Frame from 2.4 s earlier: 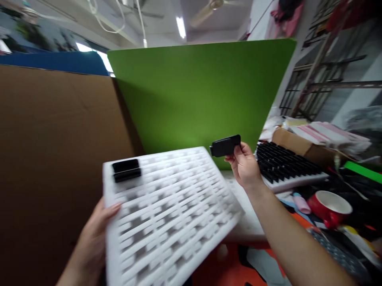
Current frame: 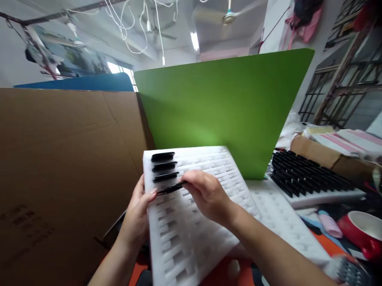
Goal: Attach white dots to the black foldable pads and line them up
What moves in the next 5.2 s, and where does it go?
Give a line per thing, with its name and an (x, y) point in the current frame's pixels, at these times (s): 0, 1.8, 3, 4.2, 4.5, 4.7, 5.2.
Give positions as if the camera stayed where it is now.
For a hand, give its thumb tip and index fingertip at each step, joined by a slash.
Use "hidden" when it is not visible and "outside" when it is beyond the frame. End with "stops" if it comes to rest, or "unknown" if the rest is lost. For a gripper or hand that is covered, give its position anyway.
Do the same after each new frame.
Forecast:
white slotted foam tray: (194, 207) (180, 206) hidden (200, 208) (205, 211) (208, 209) (196, 208)
black folded pad: (166, 176) (144, 175) hidden (166, 181) (171, 181) (175, 179) (166, 180)
black folded pad: (170, 189) (146, 186) hidden (168, 191) (172, 190) (176, 190) (167, 191)
black folded pad: hidden (239, 158) hidden (170, 203) (174, 202) (179, 202) (169, 203)
black folded pad: hidden hidden (216, 179) (184, 213) (178, 215) (182, 217) (171, 215)
left hand: (157, 188)/(152, 170) (136, 186)/(140, 178) unknown
right hand: (187, 185)/(179, 184) (247, 160)/(245, 159) (220, 178)/(220, 176) (207, 211)/(201, 205) (199, 215)/(191, 215) (206, 219)/(193, 218) (212, 214)/(205, 201)

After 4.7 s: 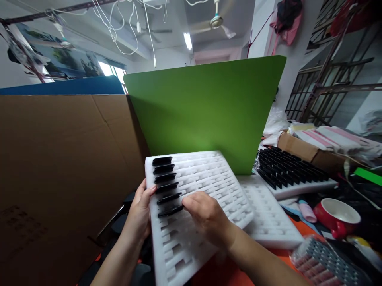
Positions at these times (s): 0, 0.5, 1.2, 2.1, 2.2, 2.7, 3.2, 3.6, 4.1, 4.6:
white slotted foam tray: (194, 203) (184, 203) (250, 195) (242, 196) stops
black folded pad: (165, 177) (156, 179) (212, 167) (209, 174) stops
black folded pad: (167, 188) (157, 188) (213, 172) (210, 178) (209, 179) stops
black folded pad: (169, 198) (159, 200) (215, 177) (210, 182) (210, 184) stops
black folded pad: (171, 211) (162, 211) (216, 181) (211, 188) stops
black folded pad: hidden hidden hidden hidden hidden outside outside outside (225, 192) (212, 195)
black folded pad: hidden hidden hidden outside outside outside outside outside (174, 276) (176, 217)
left hand: (156, 186)/(155, 175) (154, 188)/(153, 179) (209, 171)/(216, 175) (214, 186)/(209, 178) (213, 194)/(208, 183) outside/(159, 283) outside outside (174, 274)/(175, 243) (178, 213)/(173, 199)
right hand: (190, 210)/(178, 210) (195, 206)/(189, 195) unknown

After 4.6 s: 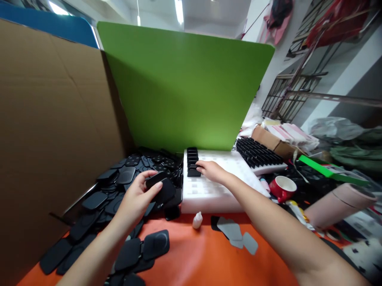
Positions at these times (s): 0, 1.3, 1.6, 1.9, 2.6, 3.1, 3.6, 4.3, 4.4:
black folded pad: (160, 187) (193, 179) stops
black hinged two-panel pad: (142, 249) (142, 249) (144, 251) (148, 245) outside outside outside outside outside
left hand: (163, 182)/(157, 172) (178, 182)/(187, 174) (146, 256)/(153, 235) (154, 255)/(158, 227) outside outside outside outside outside
right hand: (197, 169)/(194, 167) (201, 177)/(198, 174) (220, 231)/(214, 225) (209, 267)/(202, 261) outside outside outside outside outside

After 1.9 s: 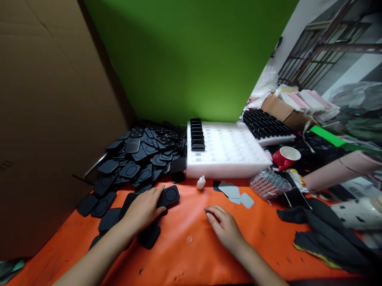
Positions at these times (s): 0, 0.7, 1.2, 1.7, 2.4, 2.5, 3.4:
black hinged two-panel pad: (158, 200) (203, 258) (211, 269) (201, 257) (197, 241) (201, 245) (208, 257)
left hand: (164, 206)/(166, 187) (200, 252)/(194, 231) (207, 257)/(206, 248) (199, 250)/(206, 241) (206, 247)/(207, 233) (211, 251)/(211, 243) (207, 277)/(208, 242)
right hand: (210, 214)/(204, 211) (224, 238)/(210, 237) (214, 245)/(208, 238) outside outside (283, 280)/outside (219, 271)/(218, 271)

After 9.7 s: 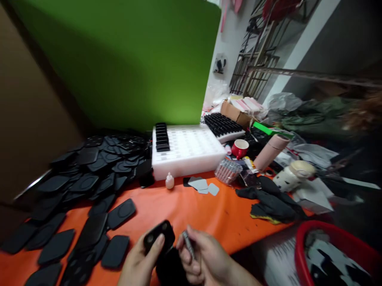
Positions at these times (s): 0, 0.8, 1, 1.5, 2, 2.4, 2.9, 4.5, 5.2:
black hinged two-panel pad: (165, 250) (157, 236) (155, 234) (157, 223) stops
thin silver rod: (189, 245) (183, 254) (188, 233) (190, 231) (185, 235) (184, 237) (180, 246) (181, 230) (178, 246)
black hinged two-panel pad: (87, 248) (87, 248) (87, 248) (87, 248) (87, 248) (87, 248) (87, 248) (83, 249) (117, 249)
black hinged two-panel pad: (110, 251) (110, 251) (110, 251) (110, 251) (110, 251) (110, 251) (110, 251) (110, 251) (140, 256)
right hand: (188, 228)/(177, 247) (176, 236)/(181, 261) (187, 218)/(180, 233) (194, 213)/(191, 218) (185, 219)/(188, 224) (180, 227)/(185, 232) (183, 224)/(183, 231) (178, 229)/(175, 237) (168, 250)/(168, 256)

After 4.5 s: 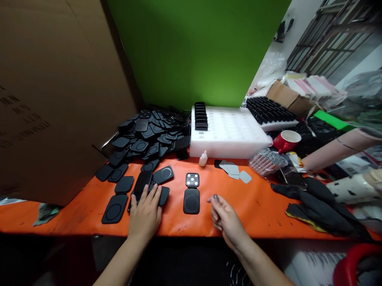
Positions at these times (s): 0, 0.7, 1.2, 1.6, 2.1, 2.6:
thin silver rod: (215, 199) (211, 210) (225, 202) (254, 197) (214, 205) (210, 208)
black hinged two-panel pad: (141, 189) (163, 197) (181, 203) (172, 192) (201, 212) (205, 212)
black hinged two-panel pad: (161, 195) (184, 206) (200, 214) (229, 208) (232, 201) (232, 201)
right hand: (213, 197)/(209, 203) (203, 210)/(202, 215) (219, 198)/(221, 209) (242, 193)/(245, 204) (220, 204)/(213, 204) (205, 217)/(208, 215)

